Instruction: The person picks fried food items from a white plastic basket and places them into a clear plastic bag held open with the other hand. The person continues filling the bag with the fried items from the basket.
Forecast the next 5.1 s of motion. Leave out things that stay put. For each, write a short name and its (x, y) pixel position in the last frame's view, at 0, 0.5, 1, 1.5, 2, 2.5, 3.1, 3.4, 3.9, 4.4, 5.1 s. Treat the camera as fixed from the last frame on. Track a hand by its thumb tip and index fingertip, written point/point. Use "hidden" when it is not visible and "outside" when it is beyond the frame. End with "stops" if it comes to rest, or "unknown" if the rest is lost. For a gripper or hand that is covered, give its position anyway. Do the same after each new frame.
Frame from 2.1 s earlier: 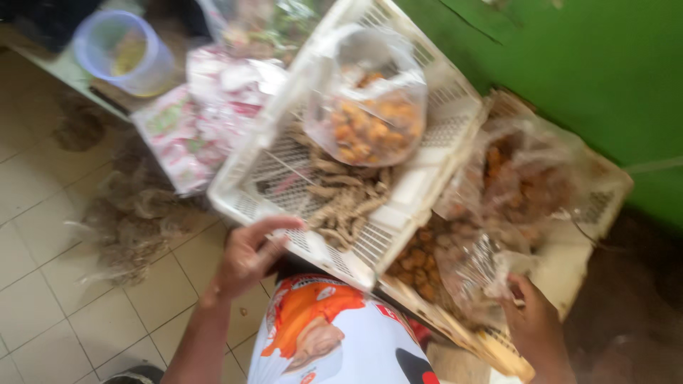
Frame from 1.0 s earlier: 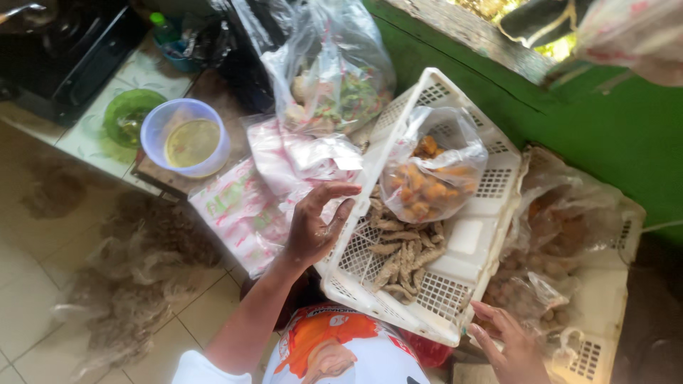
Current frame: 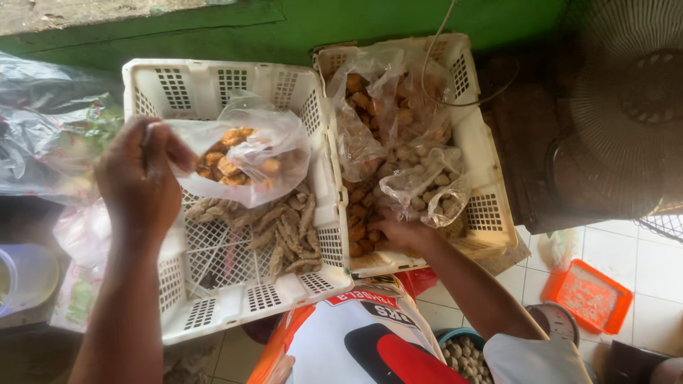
clear plastic bag of fried tofu: (243, 157) (253, 217) (261, 223) (276, 231) (265, 222) (279, 226) (268, 228) (270, 231) stops
fried tofu piece: hidden hidden hidden (350, 241) (331, 195) (338, 203) hidden hidden hidden hidden hidden
left hand: (158, 121)/(181, 147) (186, 270)/(198, 275) (201, 285)/(216, 281) (261, 314)/(262, 283) (205, 264)/(193, 252) (254, 287)/(236, 248) (252, 305)/(228, 266) (248, 317)/(233, 276) (249, 314)/(236, 276) (229, 318)/(219, 284) (243, 318)/(234, 283)
right hand: (377, 251)/(367, 228) (376, 229)/(379, 219) (298, 195)/(296, 183) (357, 232)/(340, 230) (318, 183)/(320, 159) (337, 208)/(335, 191) (298, 257)/(288, 233) (379, 221)/(379, 219) (361, 223)/(370, 215) (368, 188)/(369, 188) (358, 232)/(352, 216)

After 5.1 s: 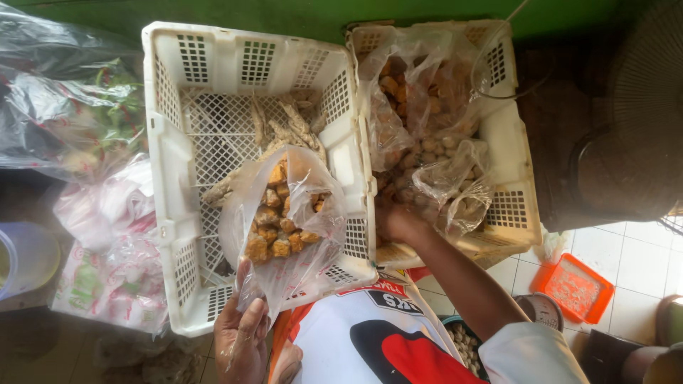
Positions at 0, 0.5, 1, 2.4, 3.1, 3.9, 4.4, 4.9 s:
left hand: (259, 307)/(247, 269) (271, 297)/(256, 258) (249, 308)/(240, 270) (239, 311)/(231, 274) (245, 305)/(237, 268) (244, 310)/(235, 269) (240, 311)/(233, 271) (269, 309)/(256, 270)
right hand: (370, 221)/(364, 205) (322, 241)/(313, 225) (364, 216)/(361, 197) (372, 190)/(375, 172) (386, 196)/(383, 192) (322, 251)/(311, 227) (398, 224)/(392, 218) (386, 231)/(381, 215)

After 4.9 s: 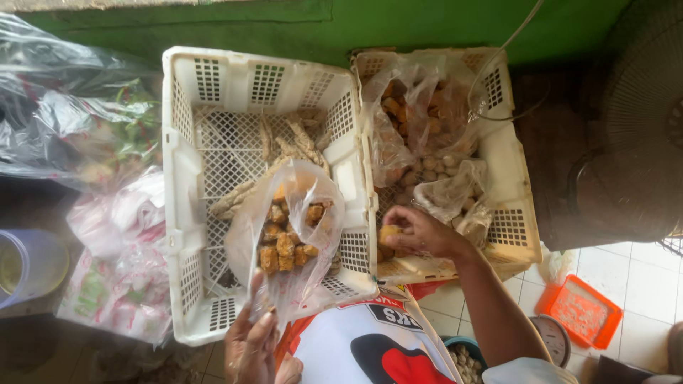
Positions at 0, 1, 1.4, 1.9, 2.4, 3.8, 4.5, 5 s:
left hand: (271, 322)/(259, 282) (250, 320)/(243, 281) (269, 324)/(259, 281) (247, 321)/(241, 281) (251, 318)/(244, 278) (236, 323)/(230, 282) (240, 321)/(235, 281) (241, 321)/(239, 280)
right hand: (388, 246)/(383, 230) (373, 246)/(365, 228) (389, 226)/(395, 220) (381, 241)/(381, 232) (372, 261)/(374, 256) (407, 211)/(405, 213) (392, 261)/(398, 258) (439, 246)/(442, 235)

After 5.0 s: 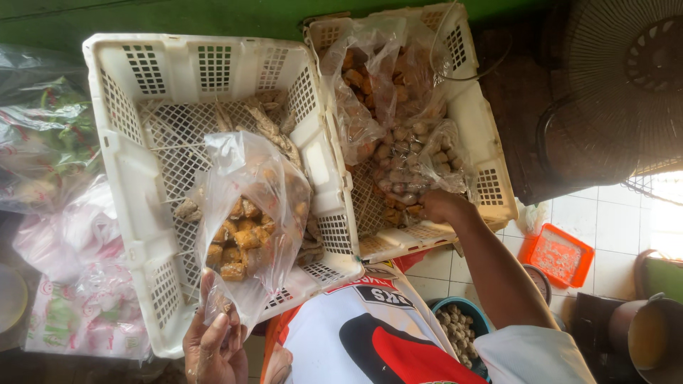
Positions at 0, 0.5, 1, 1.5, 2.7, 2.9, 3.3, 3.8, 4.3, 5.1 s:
fried tofu piece: hidden hidden (341, 240) (315, 239) (257, 268) (217, 273) hidden hidden hidden hidden
left hand: (223, 321)/(216, 280) (228, 321)/(217, 281) (263, 317)/(248, 277) (261, 319)/(246, 276) (250, 315)/(234, 271) (223, 326)/(210, 290) (235, 322)/(224, 281) (237, 323)/(227, 283) (230, 322)/(216, 282) (236, 324)/(225, 284)
right hand: (418, 215)/(420, 204) (405, 225)/(408, 212) (350, 242)/(335, 236) (305, 221)/(284, 235) (269, 280)/(258, 266) (331, 202)/(333, 212) (376, 225)/(371, 198) (375, 231)/(374, 218) (291, 243)/(280, 224) (400, 207)/(400, 204)

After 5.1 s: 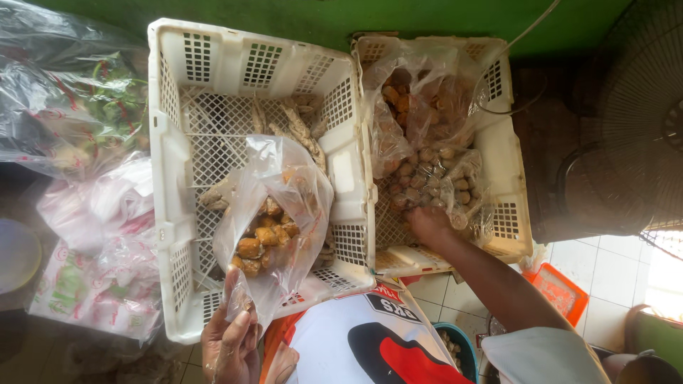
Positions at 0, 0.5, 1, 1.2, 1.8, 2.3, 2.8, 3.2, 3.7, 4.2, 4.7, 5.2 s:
clear plastic bag of fried tofu: (274, 222) (277, 219) (277, 221) (277, 221) (273, 226) (276, 220) (277, 222) (263, 214) (271, 270) (261, 194) (277, 170) (208, 178)
left hand: (244, 319)/(237, 276) (248, 316)/(238, 273) (236, 313)/(226, 271) (237, 318)/(228, 276) (240, 317)/(231, 275) (239, 317)/(232, 278) (262, 313)/(251, 272) (165, 254)/(174, 217) (156, 340)/(171, 266) (121, 146)/(170, 117) (265, 193)/(241, 156) (149, 110)/(189, 99)
right hand: (413, 226)/(413, 223) (304, 272)/(299, 249) (381, 200)/(387, 190) (390, 209)/(377, 201) (297, 265)/(295, 231) (354, 187)/(353, 181) (380, 215)/(368, 196) (320, 252)/(333, 235) (356, 328)/(363, 311) (402, 133)/(416, 124) (366, 197)/(365, 189) (349, 228)/(345, 227)

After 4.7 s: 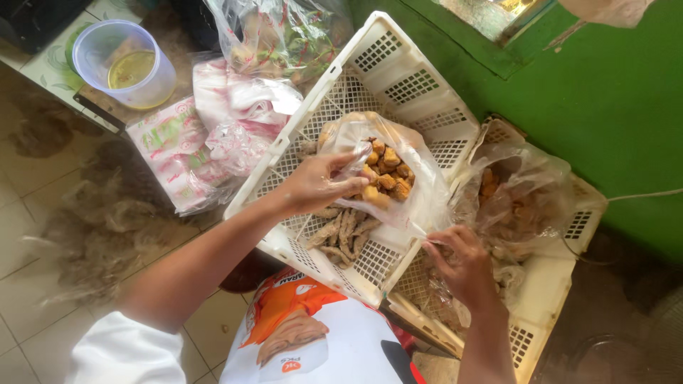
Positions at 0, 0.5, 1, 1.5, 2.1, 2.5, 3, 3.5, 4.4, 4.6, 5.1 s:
clear plastic bag of fried tofu: (382, 173) (398, 137) (347, 229) (310, 229) (307, 225) (307, 213) (302, 230) (290, 238) (300, 230) (382, 233) (382, 233)
left hand: (368, 182)/(366, 145) (428, 71)/(426, 82) (235, 314)/(258, 230) (212, 285)/(230, 226) (226, 283)/(251, 222) (296, 286)/(311, 230) (158, 279)/(204, 231) (88, 296)/(131, 260) (193, 214)/(162, 189) (273, 188)/(243, 131) (477, 223)/(517, 162)
right hand: (427, 243)/(431, 237) (389, 259)/(387, 255) (360, 221)/(362, 225) (361, 220)/(362, 220) (371, 222)/(378, 218) (363, 238)/(342, 232) (419, 233)/(409, 220) (361, 159)/(386, 170) (469, 325)/(498, 307) (445, 333)/(478, 317) (513, 198)/(554, 187)

